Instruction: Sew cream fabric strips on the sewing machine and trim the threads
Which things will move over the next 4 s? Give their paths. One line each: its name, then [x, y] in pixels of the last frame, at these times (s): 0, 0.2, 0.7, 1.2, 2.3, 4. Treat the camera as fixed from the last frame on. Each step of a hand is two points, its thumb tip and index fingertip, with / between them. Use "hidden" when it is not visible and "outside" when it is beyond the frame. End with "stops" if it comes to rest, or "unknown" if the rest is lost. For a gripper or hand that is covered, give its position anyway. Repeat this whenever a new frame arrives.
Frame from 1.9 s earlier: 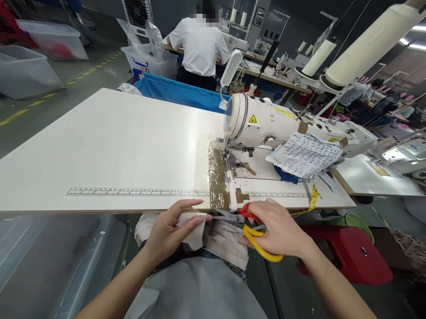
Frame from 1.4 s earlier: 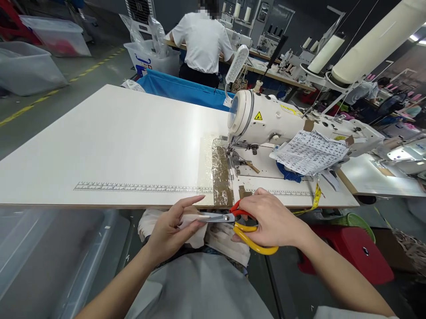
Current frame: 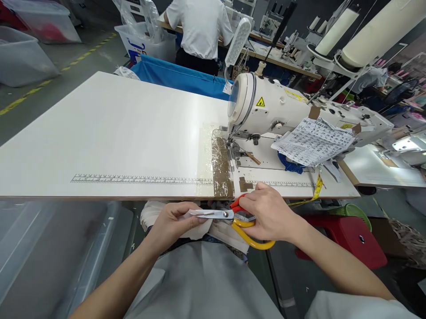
red and yellow handled scissors: [234, 216] [237, 215] [230, 215] [242, 201] [267, 153] [267, 153]
cream fabric strip: [198, 227] [198, 226] [199, 227] [200, 224] [202, 233] [198, 179]
left hand: [206, 216]/[202, 223] [208, 217]/[204, 223] [211, 219]/[206, 226] [210, 215]/[207, 221] [198, 234]/[193, 239] [98, 176]/[110, 167]
right hand: [241, 217]/[253, 216] [238, 217]/[251, 215] [234, 217]/[244, 214] [237, 203]/[254, 204] [206, 231]/[202, 229] [282, 184]/[273, 177]

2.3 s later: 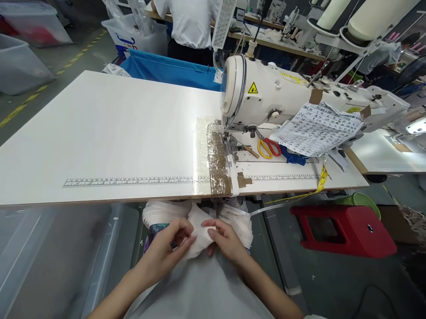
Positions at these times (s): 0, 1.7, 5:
cream fabric strip: [199, 232] [192, 177] [210, 182]
left hand: [193, 235]/[189, 240] [84, 181]/[98, 170] [157, 200]/[161, 188]
right hand: [204, 230]/[200, 227] [282, 178]/[272, 171] [261, 194]/[261, 182]

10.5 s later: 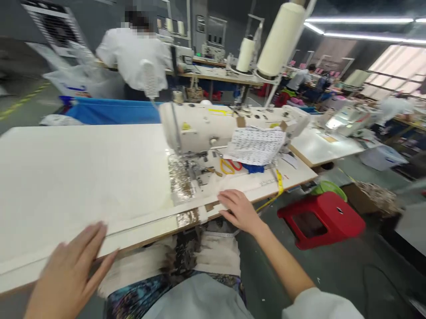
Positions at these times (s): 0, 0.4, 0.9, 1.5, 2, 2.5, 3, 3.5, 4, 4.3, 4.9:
cream fabric strip: [166, 214] [160, 231] [146, 251] [135, 296] [150, 258] [145, 275] [148, 283] [150, 297] [152, 279] [150, 282] [157, 282]
left hand: [112, 251]/[116, 225] [90, 268]/[91, 280] [133, 260]/[144, 264] [141, 263]/[143, 272] [148, 261]/[148, 264] [143, 261]/[147, 267] [151, 256]/[140, 271] [148, 270]/[147, 280] [124, 278]/[131, 282] [107, 287]/[116, 291] [95, 293]/[104, 295]
right hand: [221, 213]/[217, 199] [220, 213]/[219, 215] [183, 250]/[158, 256] [152, 262]/[160, 265] [162, 245]/[166, 248] [154, 249]/[161, 251] [155, 249]/[164, 248] [147, 268]/[166, 262] [164, 254]/[182, 250] [171, 254]/[190, 254] [186, 254]/[202, 257]

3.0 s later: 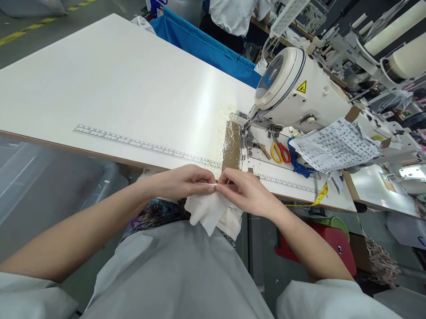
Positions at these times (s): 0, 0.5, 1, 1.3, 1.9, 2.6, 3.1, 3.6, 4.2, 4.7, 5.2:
red and yellow handled scissors: [278, 150] [278, 150] [278, 150] [278, 150] [278, 150] [278, 150] [277, 149] [280, 179] [243, 199] [237, 199] [232, 201]
cream fabric strip: [208, 207] [209, 218] [211, 206] [211, 208] [214, 211] [203, 206] [203, 178] [204, 196] [197, 200] [193, 204] [195, 206]
left hand: [217, 189]/[202, 195] [216, 199]/[205, 204] [195, 193]/[191, 198] [182, 192]/[180, 198] [171, 190]/[170, 195] [178, 154]/[176, 166] [219, 162]/[213, 174] [217, 178]/[219, 185] [211, 191]/[212, 194] [208, 193]/[208, 198] [212, 198]/[209, 203]
right hand: [219, 186]/[224, 189] [213, 196]/[223, 201] [226, 194]/[235, 199] [235, 198]/[244, 207] [242, 205]/[249, 215] [217, 214]/[218, 219] [286, 149]/[283, 146] [281, 181]/[280, 179] [246, 208]/[254, 199] [242, 204]/[256, 200] [238, 204]/[247, 200]

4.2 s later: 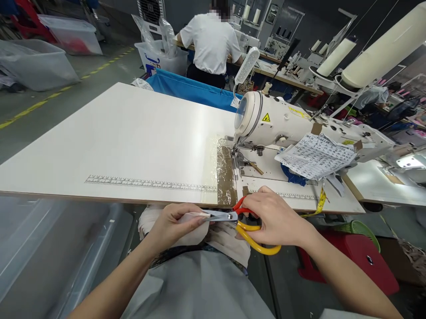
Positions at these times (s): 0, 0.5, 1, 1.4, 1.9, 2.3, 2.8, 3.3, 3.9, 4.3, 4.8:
red and yellow handled scissors: [240, 220] [234, 221] [229, 223] [234, 225] [230, 224] [231, 223] [231, 222] [275, 166] [274, 171] stops
cream fabric strip: [194, 229] [191, 234] [193, 236] [199, 235] [202, 235] [202, 234] [204, 233] [201, 224] [183, 258] [178, 252] [180, 222]
left hand: [205, 218]/[207, 221] [204, 220]/[205, 225] [208, 224]/[207, 229] [213, 227]/[210, 234] [215, 227]/[208, 234] [215, 226]/[209, 234] [216, 224]/[212, 231] [206, 216]/[202, 222] [176, 265]/[174, 268] [172, 242]/[183, 229] [135, 220]/[134, 212]
right hand: [242, 229]/[248, 219] [238, 226]/[250, 220] [235, 226]/[243, 221] [241, 226]/[249, 226] [236, 228]/[243, 223] [236, 226]/[247, 225] [230, 227]/[245, 224] [275, 170]/[281, 174] [194, 224]/[192, 231] [196, 260]/[183, 253] [210, 233]/[206, 221]

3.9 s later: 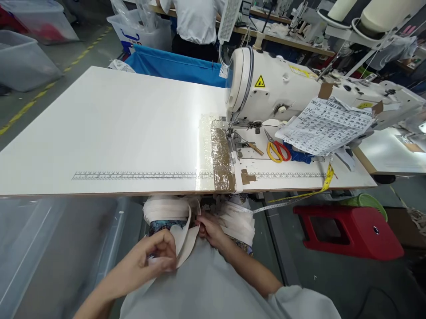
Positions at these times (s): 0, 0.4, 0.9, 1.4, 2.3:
cream fabric strip: [184, 243] [178, 239] [181, 209] hidden hidden
cream fabric strip: hidden hidden hidden [229, 219] [228, 253]
left hand: [174, 252]/[174, 254] [171, 230]/[182, 217] [136, 212]/[134, 204] [201, 224]/[206, 217] [238, 234]/[246, 238]
right hand: [194, 211]/[194, 217] [195, 245]/[181, 240] [212, 218]/[207, 206] [233, 222]/[232, 220] [241, 221]/[231, 226]

